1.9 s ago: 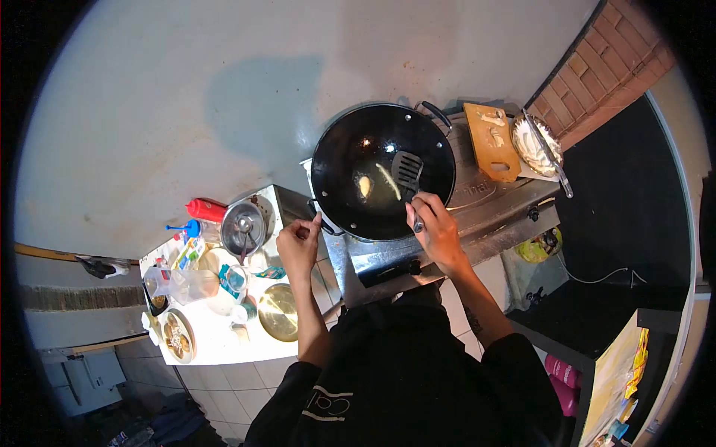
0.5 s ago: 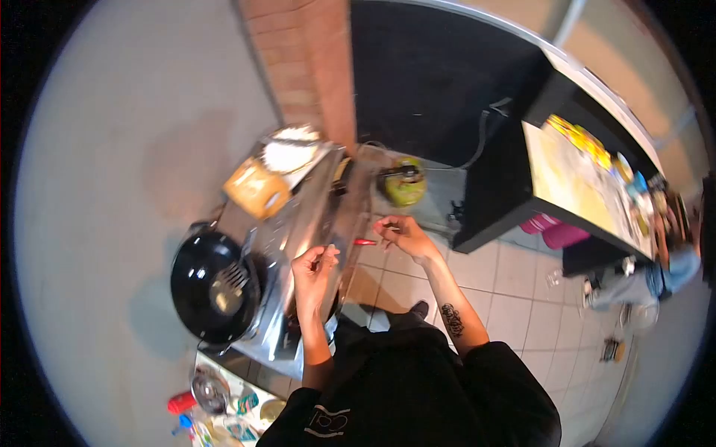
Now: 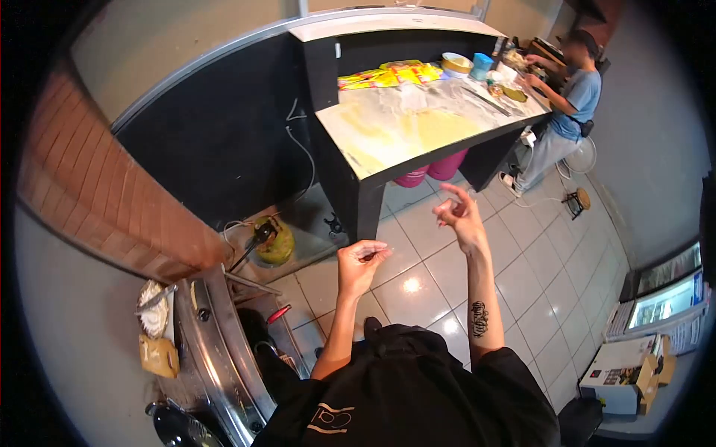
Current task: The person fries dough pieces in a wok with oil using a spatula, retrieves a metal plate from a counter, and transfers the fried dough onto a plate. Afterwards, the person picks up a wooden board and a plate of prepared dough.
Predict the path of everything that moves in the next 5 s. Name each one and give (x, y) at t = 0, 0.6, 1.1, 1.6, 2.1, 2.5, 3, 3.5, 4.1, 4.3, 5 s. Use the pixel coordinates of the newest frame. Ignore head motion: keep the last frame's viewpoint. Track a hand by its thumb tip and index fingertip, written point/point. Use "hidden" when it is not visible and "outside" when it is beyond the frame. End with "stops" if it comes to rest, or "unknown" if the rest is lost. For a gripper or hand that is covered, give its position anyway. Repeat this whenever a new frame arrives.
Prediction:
left hand: (390, 249)/(386, 243) (412, 235)/(412, 237) (375, 241)/(403, 243) (348, 257)/(375, 274) (364, 244)/(388, 254) (366, 237)/(392, 255) (368, 238)/(394, 252) (372, 230)/(405, 238) (372, 205)/(404, 212) (380, 196)/(396, 201) (415, 202)/(419, 206)
right hand: (438, 208)/(440, 184) (479, 191)/(499, 161) (392, 263)/(382, 249) (348, 284)/(337, 274) (366, 273)/(356, 263) (357, 290)/(361, 254) (358, 291)/(365, 258) (372, 299)/(374, 259) (400, 272)/(396, 236) (443, 218)/(442, 190) (491, 93)/(509, 82)

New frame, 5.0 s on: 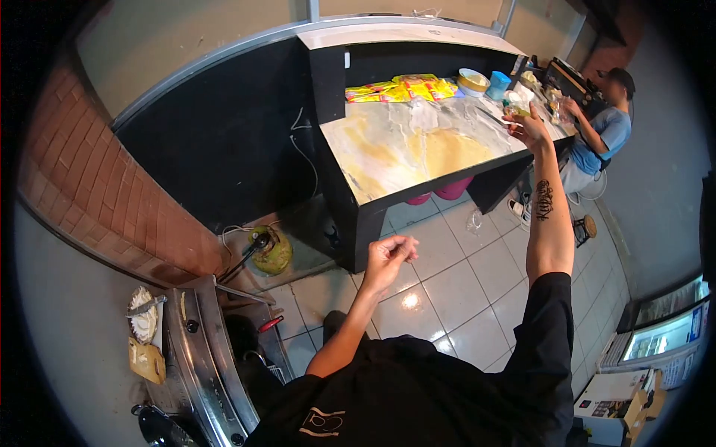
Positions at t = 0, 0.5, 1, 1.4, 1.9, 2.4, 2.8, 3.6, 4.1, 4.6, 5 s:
left hand: (412, 239)/(416, 242) (429, 187)/(428, 187) (428, 142)/(428, 148) (411, 131)/(418, 144) (429, 165)/(430, 169) (446, 223)/(447, 231) (434, 240)/(435, 250) (371, 287)/(378, 296) (408, 335)/(418, 336) (413, 330)/(405, 318) (418, 313)/(420, 314)
right hand: (510, 115)/(530, 102) (514, 102)/(526, 87) (505, 81)/(513, 77) (440, 130)/(433, 133) (442, 165)/(435, 165) (462, 223)/(455, 224) (441, 244)/(435, 245) (408, 303)/(415, 306) (387, 313)/(381, 329) (385, 315)/(399, 319) (399, 302)/(399, 314)

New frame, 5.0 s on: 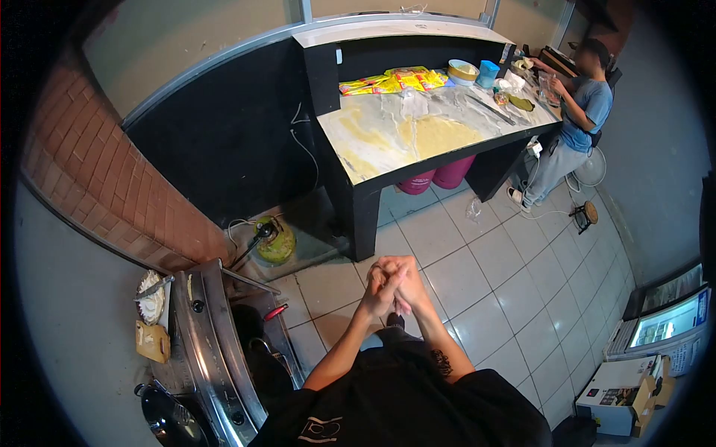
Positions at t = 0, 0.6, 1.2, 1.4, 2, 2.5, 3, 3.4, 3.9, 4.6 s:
slotted spatula: hidden hidden hidden hidden hidden (172, 403) (172, 403) (172, 403) (159, 416) (162, 415)
left hand: (402, 268)/(407, 273) (392, 242)/(399, 229) (374, 294)/(371, 247) (371, 318)/(368, 258) (375, 357)/(376, 272) (244, 332)/(240, 314) outside outside stops
right hand: (386, 261)/(387, 273) (407, 258)/(407, 237) (391, 285)/(383, 245) (393, 302)/(376, 254) (401, 350)/(374, 271) (277, 276)/(268, 281) (173, 395)/(168, 380) (150, 390)/(152, 385) (138, 420)/(135, 418) (145, 415)/(143, 414)

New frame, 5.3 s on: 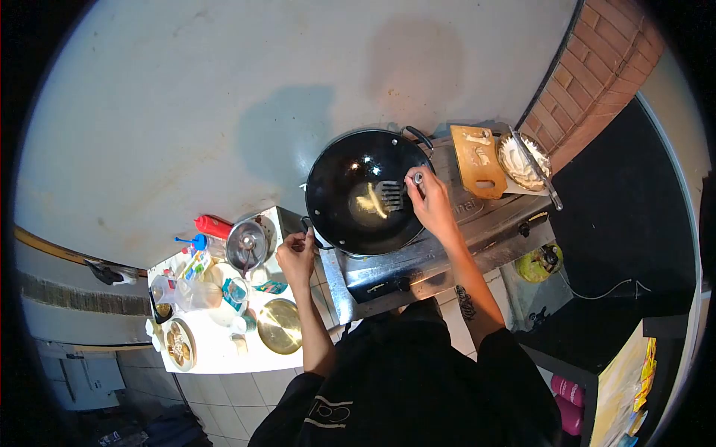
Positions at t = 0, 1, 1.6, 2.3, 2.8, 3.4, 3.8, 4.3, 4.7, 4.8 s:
slotted spatula: (402, 190) (410, 185) (384, 193) (388, 195) (385, 195) (385, 196) (386, 196) (380, 194) (373, 196) (374, 195)
short oval dough piece: (364, 203) (354, 200) (354, 200) (354, 200) (354, 200) (354, 202) (349, 203) (344, 200) stops
right hand: (409, 178)/(413, 174) (414, 194)/(417, 185) (393, 188)/(397, 185) (399, 183)/(404, 183) (394, 178)/(400, 179) (387, 186)/(392, 181) (390, 186)/(394, 183) (385, 185)/(390, 182) (377, 188)/(382, 183) (378, 188)/(382, 183)

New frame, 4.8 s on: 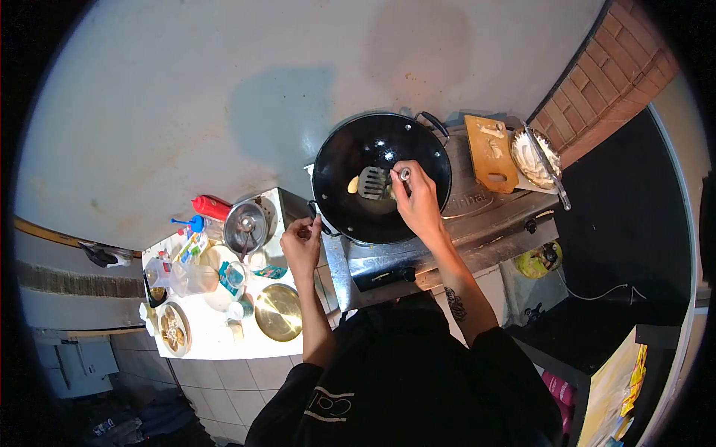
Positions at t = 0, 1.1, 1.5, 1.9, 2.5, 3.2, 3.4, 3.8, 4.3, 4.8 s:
slotted spatula: (386, 181) (404, 186) (393, 181) (384, 183) (381, 182) (383, 192) (379, 190) (386, 199) (425, 202) (445, 200)
short oval dough piece: (352, 184) (371, 188) (356, 188) (341, 188) (340, 188) (342, 211) (344, 215) (346, 222) (375, 215) (407, 202)
left hand: (318, 215)/(311, 219) (318, 215)/(310, 219) (318, 216)/(311, 221) (318, 216)/(310, 220) (318, 216)/(310, 220) (319, 250)/(316, 246) (325, 273)/(322, 269) (327, 280)/(325, 276) (321, 251)/(319, 245) (318, 227)/(314, 223)
right hand: (394, 174)/(399, 169) (411, 165)/(417, 165) (407, 164)/(408, 163) (408, 159)/(407, 160) (410, 161)/(406, 162) (417, 171)/(410, 171) (412, 167)/(406, 167) (423, 175)/(417, 174) (472, 186)/(466, 188) (488, 195)/(483, 194)

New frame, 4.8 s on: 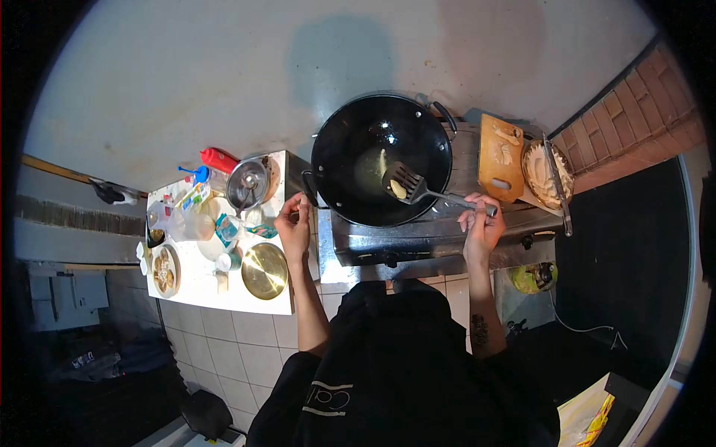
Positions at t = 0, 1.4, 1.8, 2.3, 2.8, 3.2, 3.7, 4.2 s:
left hand: (306, 196)/(304, 192) (308, 188)/(303, 188) (310, 189)/(305, 189) (309, 190)/(303, 189) (302, 213)/(302, 215) (274, 297)/(281, 302) (230, 340)/(241, 343) (208, 343)/(213, 345)
right hand: (481, 199)/(477, 198) (478, 193)/(475, 191) (476, 187)/(473, 186) (458, 191)/(464, 184) (415, 253)/(416, 250) (334, 293)/(337, 293) (283, 297)/(284, 299) (229, 322)/(232, 324)

